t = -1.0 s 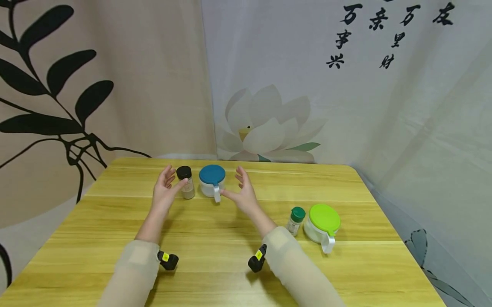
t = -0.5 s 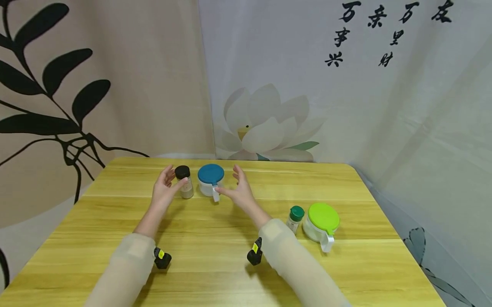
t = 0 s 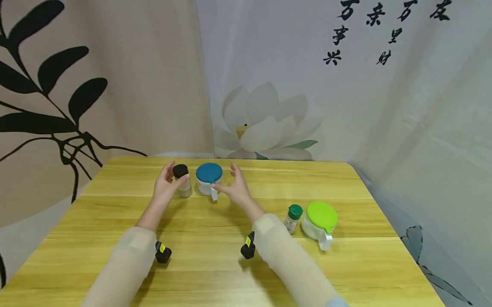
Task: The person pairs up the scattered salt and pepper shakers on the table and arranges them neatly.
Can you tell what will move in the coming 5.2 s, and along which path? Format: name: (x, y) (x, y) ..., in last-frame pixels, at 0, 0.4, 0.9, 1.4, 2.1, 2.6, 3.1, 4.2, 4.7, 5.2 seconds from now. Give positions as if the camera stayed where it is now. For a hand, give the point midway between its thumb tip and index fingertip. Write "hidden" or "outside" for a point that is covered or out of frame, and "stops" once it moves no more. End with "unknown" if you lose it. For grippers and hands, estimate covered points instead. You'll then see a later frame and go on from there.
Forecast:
right hand: (218, 173) (216, 172) (213, 172) (212, 173) (207, 172) (207, 173) (207, 173) (210, 173) stops

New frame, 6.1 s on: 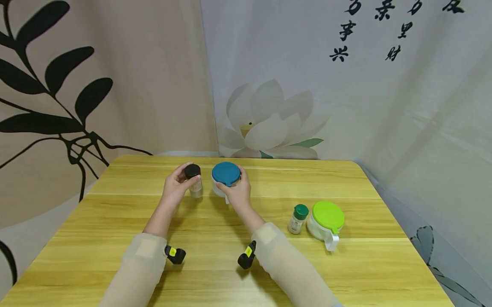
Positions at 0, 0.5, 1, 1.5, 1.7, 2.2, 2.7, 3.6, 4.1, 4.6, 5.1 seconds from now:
black-capped glass shaker: (194, 181) (196, 182) (196, 183) (198, 186) (199, 186) (200, 189) (201, 193) (202, 199) (202, 202) (203, 206) (203, 209)
blue-lidded seasoning jar: (226, 180) (227, 181) (229, 182) (232, 186) (233, 187) (233, 192) (235, 196) (235, 203) (234, 206) (234, 210) (235, 212)
left hand: (192, 169) (193, 170) (193, 171) (195, 174) (196, 174) (198, 177) (199, 181) (200, 188) (202, 191) (201, 195) (201, 198)
right hand: (223, 173) (224, 175) (226, 176) (229, 179) (230, 181) (232, 186) (232, 189) (233, 197) (232, 200) (232, 204) (233, 207)

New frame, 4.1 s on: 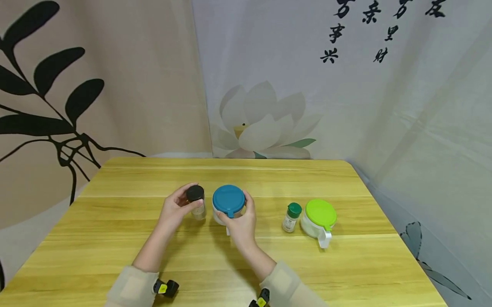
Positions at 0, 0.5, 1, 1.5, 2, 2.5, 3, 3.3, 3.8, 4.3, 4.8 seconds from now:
black-capped glass shaker: (197, 202) (197, 207) (197, 209) (197, 211) (196, 213) stops
blue-lidded seasoning jar: (228, 206) (229, 209) (230, 212) (229, 214) (228, 217) stops
left hand: (196, 192) (195, 195) (196, 198) (195, 200) (195, 203) stops
right hand: (226, 200) (227, 203) (228, 206) (226, 209) (226, 211) (225, 213) stops

